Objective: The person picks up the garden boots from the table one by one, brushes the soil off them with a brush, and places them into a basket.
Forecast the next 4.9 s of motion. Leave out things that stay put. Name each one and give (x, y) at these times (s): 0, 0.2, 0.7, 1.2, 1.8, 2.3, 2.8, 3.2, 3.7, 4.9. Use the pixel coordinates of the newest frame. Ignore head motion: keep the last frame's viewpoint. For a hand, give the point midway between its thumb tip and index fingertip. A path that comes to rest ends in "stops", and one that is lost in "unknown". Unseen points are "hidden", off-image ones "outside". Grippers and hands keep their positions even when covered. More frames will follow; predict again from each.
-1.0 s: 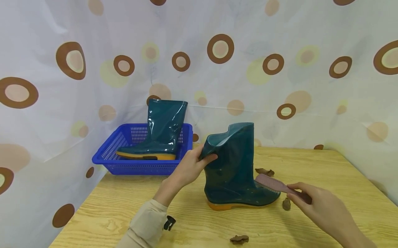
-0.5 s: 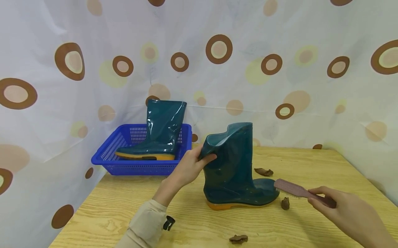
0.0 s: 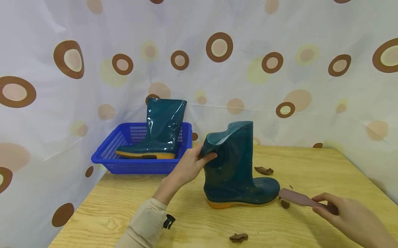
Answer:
dark green rubber boot: (233, 171) (233, 171) (233, 171) (233, 171) (234, 171) (233, 170) (233, 171) (234, 185) (238, 195) (234, 194)
pink brush: (307, 201) (312, 205) (321, 202) (313, 194) (285, 171) (279, 173) (276, 174) (276, 180) (274, 186) (276, 181)
brown soil clump: (285, 204) (286, 204) (294, 201) stops
right hand: (311, 200) (315, 203) (324, 203) (319, 195) (290, 174) (282, 173) (280, 175) (277, 180) (276, 185) (280, 180)

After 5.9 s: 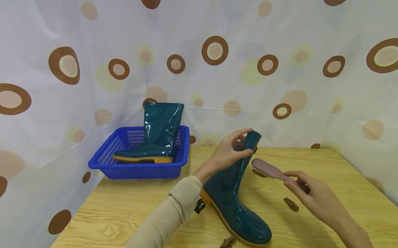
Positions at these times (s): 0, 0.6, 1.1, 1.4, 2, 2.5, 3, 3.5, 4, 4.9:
dark green rubber boot: (231, 190) (246, 171) (242, 172) stops
pink brush: (280, 175) (288, 167) (287, 159) (280, 153) (274, 161) (274, 155) (276, 155) (278, 166) (280, 154) (283, 169)
brown soil clump: (228, 242) (197, 221) (190, 214) stops
brown soil clump: hidden (257, 148) (251, 150) (251, 148) (252, 144) (246, 147) (245, 146) (252, 146) (250, 149) (252, 151)
left hand: (255, 139) (240, 133) (232, 132) stops
right hand: (284, 177) (294, 172) (294, 166) (286, 159) (280, 168) (282, 162) (281, 159) (283, 170) (288, 162) (289, 172)

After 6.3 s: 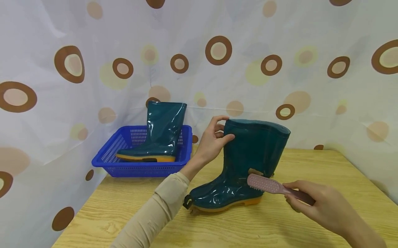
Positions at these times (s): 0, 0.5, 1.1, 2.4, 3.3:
dark green rubber boot: (243, 168) (247, 166) (248, 163) (243, 159) (234, 143)
pink brush: (279, 189) (273, 192) (246, 217) (246, 225) (261, 194)
brown soil clump: (256, 172) (246, 243) stops
left hand: (235, 126) (239, 126) (245, 124) (242, 120) (228, 103)
right hand: (287, 191) (279, 194) (254, 213) (253, 221) (269, 197)

